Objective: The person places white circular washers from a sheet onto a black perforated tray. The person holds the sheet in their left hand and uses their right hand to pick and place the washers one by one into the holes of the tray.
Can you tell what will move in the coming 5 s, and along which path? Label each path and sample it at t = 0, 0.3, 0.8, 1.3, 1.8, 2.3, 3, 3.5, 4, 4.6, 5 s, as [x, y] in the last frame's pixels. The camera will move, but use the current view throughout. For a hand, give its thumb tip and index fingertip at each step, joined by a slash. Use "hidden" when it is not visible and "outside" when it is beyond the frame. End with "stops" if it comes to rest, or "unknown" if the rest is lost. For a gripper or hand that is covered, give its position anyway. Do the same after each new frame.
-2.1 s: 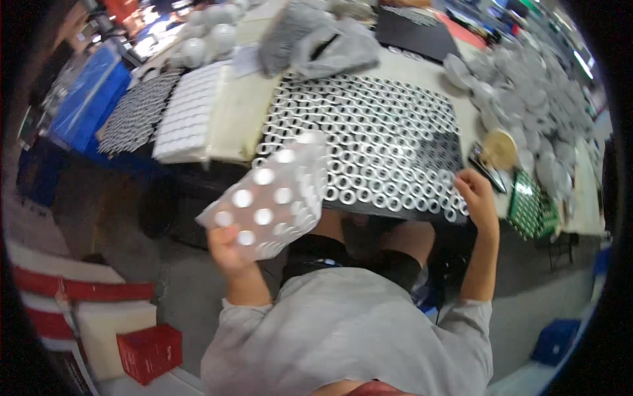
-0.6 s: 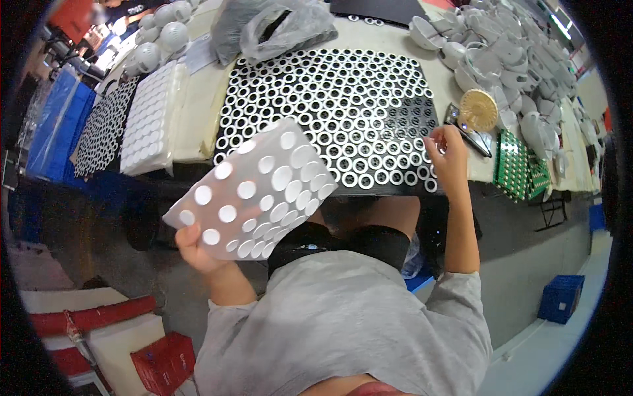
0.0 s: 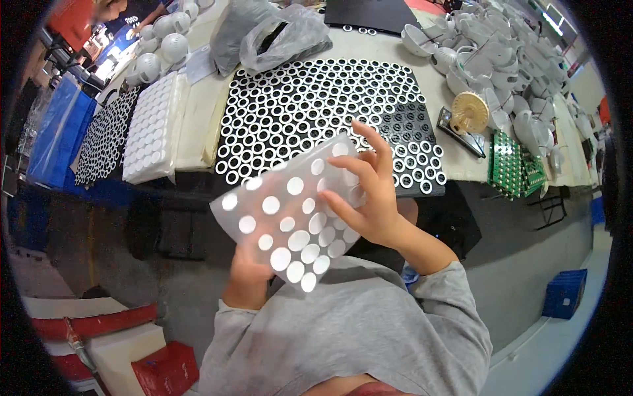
translucent sheet with white circles: [295, 211] [293, 217] [293, 219] [301, 218] [278, 207] [275, 206] [281, 206] [286, 208] [291, 221] [266, 203] [271, 205]
white ring washer: hidden [324, 205] [326, 204] [349, 194] [440, 141] [439, 140] [438, 141] hidden hidden hidden hidden
white ring washer: hidden hidden hidden hidden hidden hidden hidden hidden [336, 222] [389, 140] [388, 138]
left hand: [237, 221]/[279, 175] [257, 236]/[296, 182] [267, 244]/[293, 194] [239, 237]/[263, 201] [211, 231]/[217, 209] [217, 233]/[226, 203] [227, 232]/[238, 199] [226, 221]/[247, 192] [254, 244]/[278, 204] [213, 244]/[226, 202] [217, 246]/[234, 202]
right hand: [324, 194]/[333, 162] [323, 216]/[325, 191] [333, 211]/[337, 201] [364, 190]/[370, 183] [439, 136]/[439, 139] [439, 137]/[440, 140] [438, 137]/[441, 137] [421, 149]/[426, 144] [331, 226]/[335, 217] [393, 141]/[396, 140] [392, 137]/[397, 138]

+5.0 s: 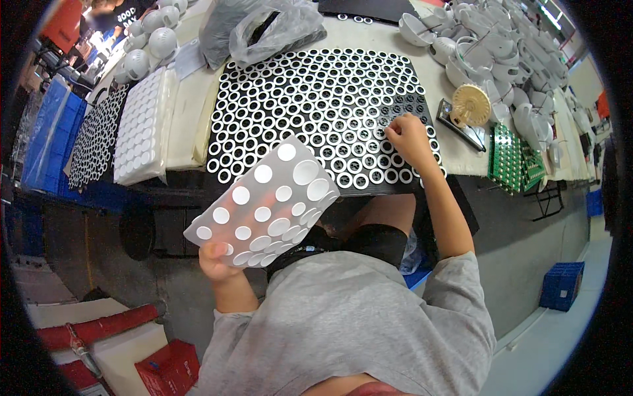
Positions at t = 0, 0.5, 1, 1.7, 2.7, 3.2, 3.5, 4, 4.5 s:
translucent sheet with white circles: [265, 206] [272, 207] [280, 230] [277, 224] [267, 218] [263, 216] [265, 214] [270, 210] [272, 228]
white ring washer: hidden hidden [317, 226] [327, 222] [400, 130] [400, 131] [398, 131] [399, 146] [399, 146]
left hand: [211, 251]/[226, 204] [223, 253]/[243, 199] [259, 256]/[286, 192] [240, 252]/[268, 198] unknown
right hand: [389, 129]/[394, 130] [377, 138]/[381, 127] [323, 221]/[312, 209] [328, 217]/[324, 213] [402, 127]/[406, 129] [401, 129]/[406, 131] [399, 128]/[405, 126] [324, 210]/[335, 179] [315, 234]/[318, 210]

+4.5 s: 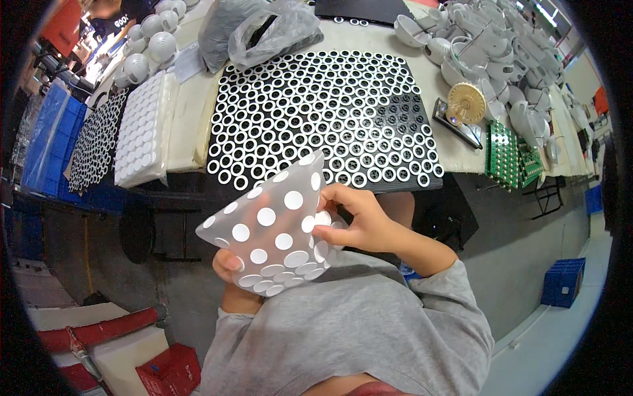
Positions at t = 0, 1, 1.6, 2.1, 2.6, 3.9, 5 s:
translucent sheet with white circles: [272, 226] [259, 210] [263, 209] [265, 209] [279, 207] [252, 205] [260, 204]
white ring washer: [321, 220] [414, 127] [406, 129] [404, 131] [409, 139] hidden hidden
white ring washer: hidden hidden hidden hidden [320, 215] [421, 127] [415, 128]
left hand: [241, 259]/[267, 190] [206, 252]/[222, 199] [209, 255]/[226, 201] [210, 256]/[227, 201] [231, 250]/[264, 190] [196, 247]/[211, 203] [200, 254]/[217, 201]
right hand: [315, 231]/[317, 208] [414, 125]/[419, 125] [411, 126]/[416, 127] [403, 129]/[405, 123] [321, 229]/[331, 205] [422, 124]/[424, 124] [416, 128]/[417, 123]

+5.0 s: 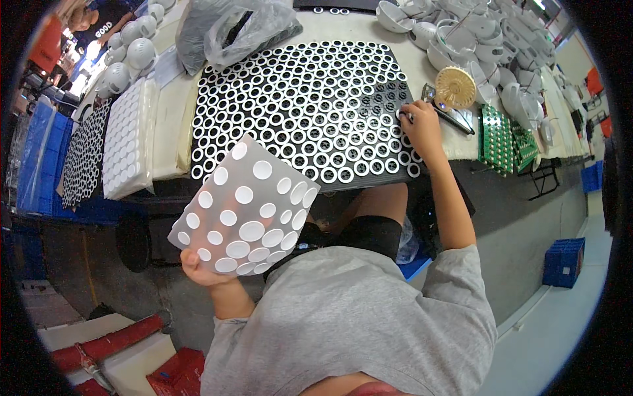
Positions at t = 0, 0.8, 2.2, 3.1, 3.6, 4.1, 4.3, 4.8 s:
translucent sheet with white circles: [244, 208] [244, 211] [260, 214] [276, 216] [255, 206] [207, 200] [204, 197] [208, 193]
white ring washer: hidden hidden [292, 223] [311, 215] [347, 172] [383, 104] stops
left hand: [188, 264]/[200, 209] [190, 266]/[203, 211] [255, 246]/[250, 199] [280, 241]/[277, 193] [220, 242]/[218, 193] [185, 238]/[171, 200] [188, 238]/[166, 202] [197, 235]/[174, 198]
right hand: [404, 116]/[404, 111] [402, 116]/[400, 111] [292, 235]/[303, 216] [311, 221]/[318, 210] [361, 167]/[363, 166] [390, 102]/[391, 103] stops

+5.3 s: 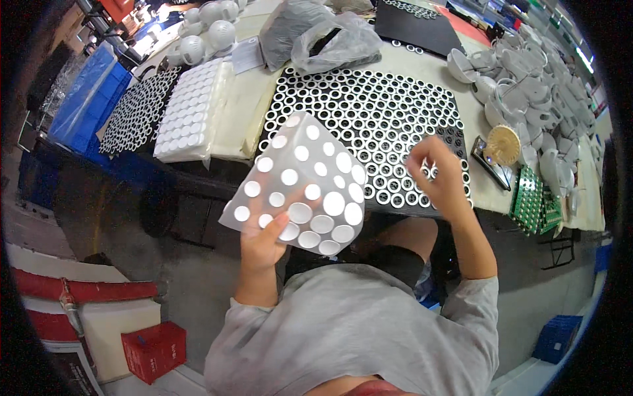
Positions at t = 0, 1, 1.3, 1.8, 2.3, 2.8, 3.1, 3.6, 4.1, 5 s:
translucent sheet with white circles: [299, 185] [324, 187] [326, 181] [331, 179] [328, 192] [275, 175] [279, 178] [280, 179] [292, 177] [315, 184]
white ring washer: hidden [335, 231] [341, 224] [338, 220] [360, 218] [430, 143] [426, 146] [427, 146] [419, 150] hidden
white ring washer: hidden hidden hidden hidden hidden hidden hidden [282, 224] [314, 219] [354, 219]
left hand: [286, 216]/[268, 173] [329, 220]/[313, 179] [333, 219]/[320, 179] [330, 217]/[325, 185] [311, 217]/[301, 186] [260, 205]/[240, 171] [263, 205]/[242, 171] [270, 205]/[248, 168] [299, 205]/[282, 171] [322, 215]/[308, 178]
right hand: [407, 168]/[416, 158] [340, 229]/[353, 219] [341, 223]/[353, 214] [341, 219]/[350, 208] [379, 208]/[382, 204] [436, 143]/[435, 143] [431, 144]/[432, 145] [430, 145]/[434, 146] [363, 215]/[371, 207] [370, 215]/[371, 210]

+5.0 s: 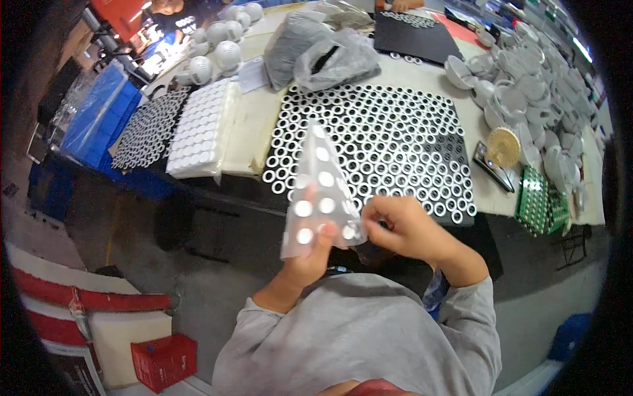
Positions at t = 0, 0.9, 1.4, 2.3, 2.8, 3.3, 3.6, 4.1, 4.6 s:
translucent sheet with white circles: [318, 196] [292, 189] [295, 185] [298, 195] [298, 194] [308, 193] [321, 192] [320, 192] [289, 192]
white ring washer: [356, 228] [435, 149] [427, 146] [428, 146] [436, 148] hidden hidden hidden hidden
white ring washer: hidden hidden hidden [313, 240] [309, 240] [334, 238] [340, 240] [352, 235] [447, 148]
left hand: [326, 224]/[312, 191] [297, 229]/[260, 188] [298, 227]/[272, 195] [292, 222]/[278, 197] [294, 222]/[275, 192] [321, 223]/[314, 197] [336, 231]/[309, 191] [326, 225]/[301, 191] [282, 219]/[259, 192]
right hand: [371, 223]/[372, 218] [435, 146]/[438, 147] [429, 147]/[431, 145] [430, 142]/[431, 141] [435, 148]/[436, 145] [347, 247]/[362, 236] [339, 251]/[350, 242] [365, 235]/[367, 229] [452, 146]/[453, 149]

